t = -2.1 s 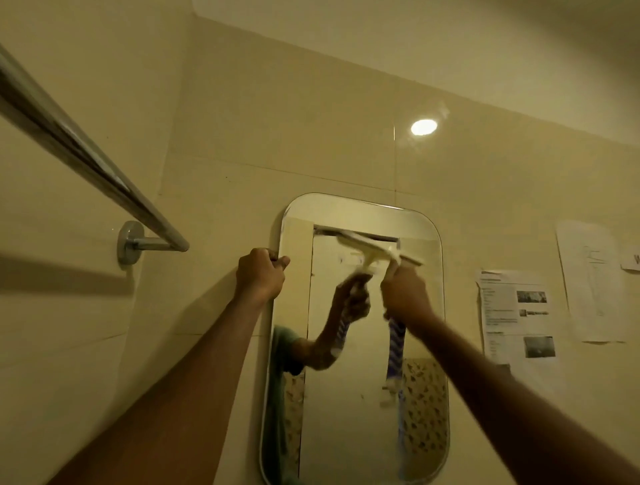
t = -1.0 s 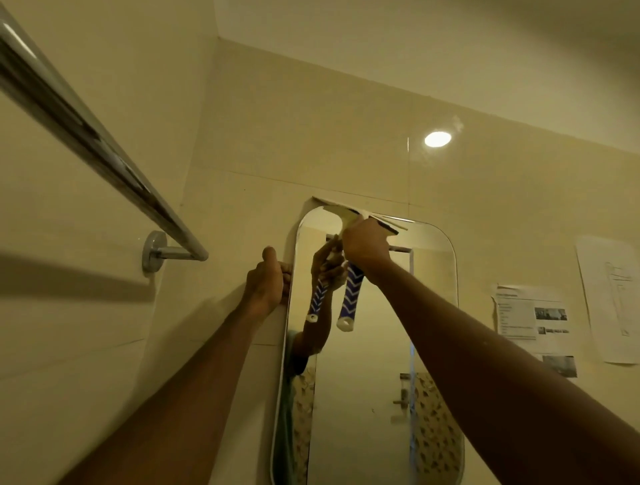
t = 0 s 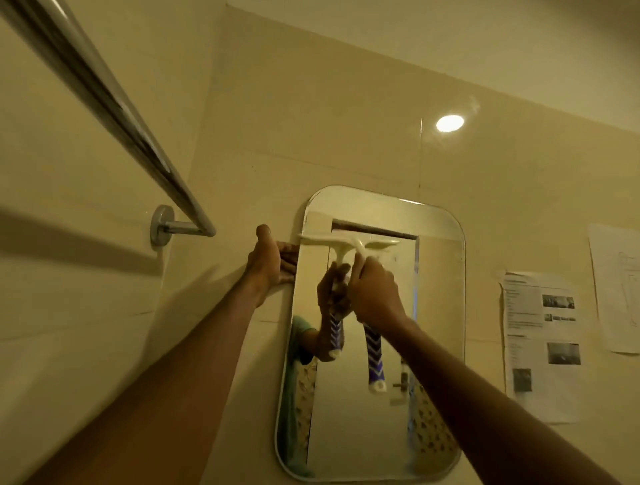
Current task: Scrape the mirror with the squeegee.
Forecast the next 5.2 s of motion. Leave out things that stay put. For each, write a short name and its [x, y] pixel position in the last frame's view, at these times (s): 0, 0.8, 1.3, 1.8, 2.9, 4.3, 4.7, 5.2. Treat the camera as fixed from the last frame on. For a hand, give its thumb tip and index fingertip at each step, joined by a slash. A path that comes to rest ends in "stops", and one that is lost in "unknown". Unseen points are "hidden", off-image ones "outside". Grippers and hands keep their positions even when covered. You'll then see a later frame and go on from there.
white squeegee with blue striped handle: [362, 258] [404, 317] [448, 257] [457, 239] [441, 317] [445, 351] [400, 421] [367, 355]
left hand: [266, 227]/[303, 255] [300, 254]/[295, 249] [299, 254]/[293, 248] [299, 254]/[293, 248] [298, 253]/[292, 248] [290, 312]/[289, 318] [290, 313]/[289, 323] [265, 296]/[287, 323]
right hand: [348, 257]/[348, 273] [396, 319]/[389, 336] [442, 251]/[437, 275] [453, 227]/[448, 257] [434, 309]/[431, 339] [441, 341]/[437, 378] [395, 417]/[391, 464] [360, 353]/[353, 381]

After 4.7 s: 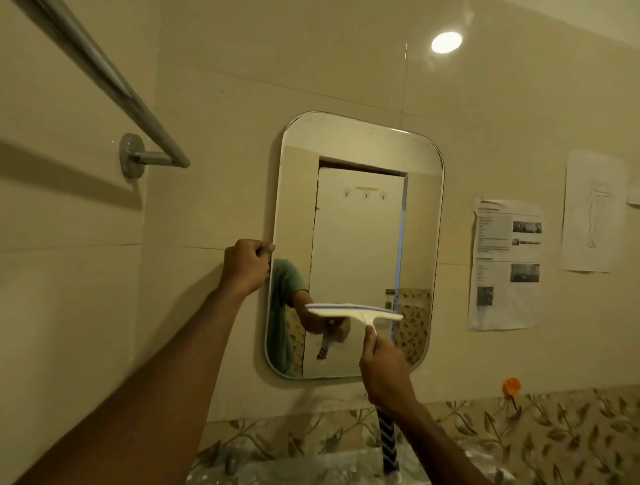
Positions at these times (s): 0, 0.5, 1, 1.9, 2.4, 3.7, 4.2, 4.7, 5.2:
white squeegee with blue striped handle: [371, 329] [343, 276] [340, 229] [332, 345] [394, 319] [413, 388] [374, 370] [349, 339] [321, 325]
left hand: [272, 243]/[272, 253] [246, 227]/[270, 253] [241, 228]/[272, 252] [269, 256]/[271, 266] [269, 273]/[270, 277] [268, 274]/[270, 276] [268, 273]/[270, 278] [268, 273]/[268, 274] [257, 257]/[268, 283]
right hand: [367, 326]/[362, 361] [337, 274]/[330, 298] [336, 216]/[330, 244] [326, 344]/[320, 371] [393, 317]/[387, 348] [414, 386]/[408, 421] [374, 370]/[366, 399] [345, 342]/[335, 368] [316, 325]/[307, 347]

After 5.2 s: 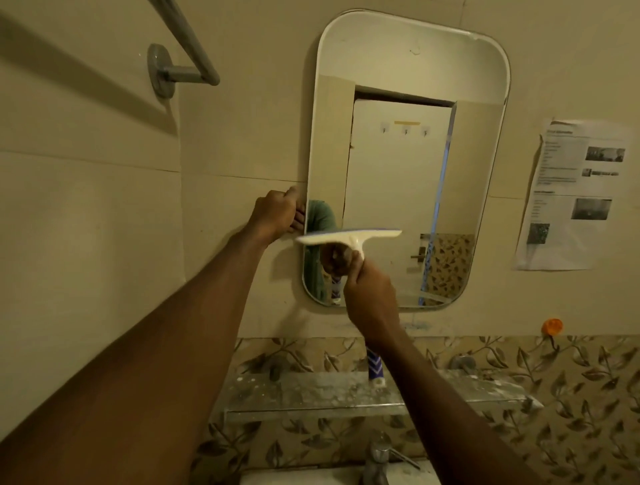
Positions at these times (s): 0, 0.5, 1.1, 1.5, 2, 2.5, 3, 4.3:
white squeegee with blue striped handle: [358, 254] [380, 255] [407, 264] [443, 235] [431, 189] [401, 137] [426, 140] [456, 224]
left hand: [293, 186]/[305, 213] [307, 210]/[304, 225] [306, 211]/[305, 218] [306, 211]/[306, 219] [308, 175]/[306, 185] [287, 104]/[315, 133] [297, 112]/[315, 137] [303, 114]/[307, 143]
right hand: [353, 254]/[344, 275] [381, 255]/[372, 281] [406, 264]/[394, 290] [445, 233]/[432, 263] [430, 183]/[418, 220] [397, 130]/[385, 160] [421, 131]/[412, 165] [455, 220]/[445, 251]

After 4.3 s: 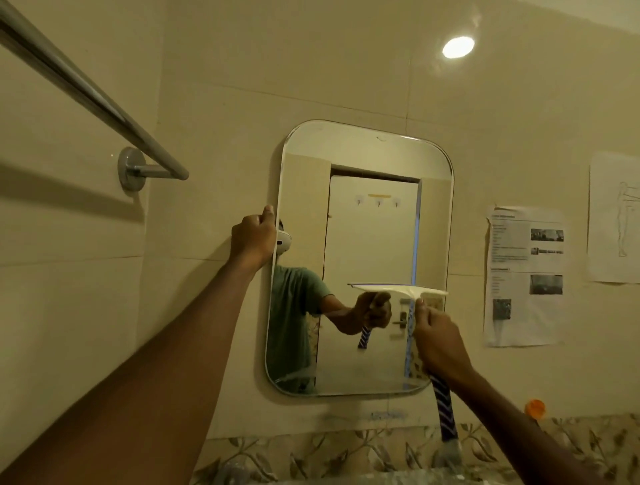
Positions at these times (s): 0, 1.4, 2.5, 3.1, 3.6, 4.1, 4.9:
white squeegee with blue striped handle: [418, 305] [345, 308] [330, 353] [329, 399] [330, 401] [326, 399] [386, 400]
left hand: [268, 203]/[273, 227] [256, 228]/[274, 257] [257, 282]/[267, 306] [256, 297]/[266, 326] [259, 298]/[267, 328] [261, 310]/[266, 333] [265, 316]/[269, 333]
right hand: [417, 302]/[411, 333] [342, 309]/[330, 333] [326, 356]/[320, 386] [330, 409]/[334, 431] [330, 408]/[348, 423] [330, 383]/[349, 414] [393, 387]/[403, 415]

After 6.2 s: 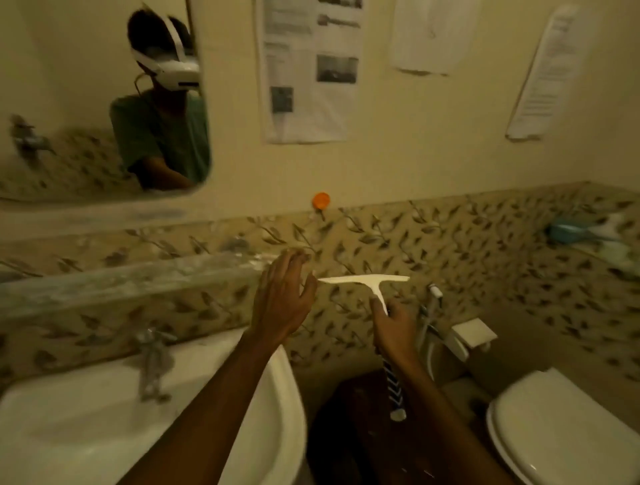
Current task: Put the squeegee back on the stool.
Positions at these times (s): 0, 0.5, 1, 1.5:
white squeegee with blue striped handle: [380, 299] [457, 358] [416, 379] [396, 397]
left hand: [312, 273]/[308, 257] [403, 349]/[385, 330] [394, 377]/[382, 368] [382, 391]/[371, 383]
right hand: [374, 294]/[367, 302] [453, 351]/[444, 362] [413, 379]/[411, 383] [392, 393]/[395, 398]

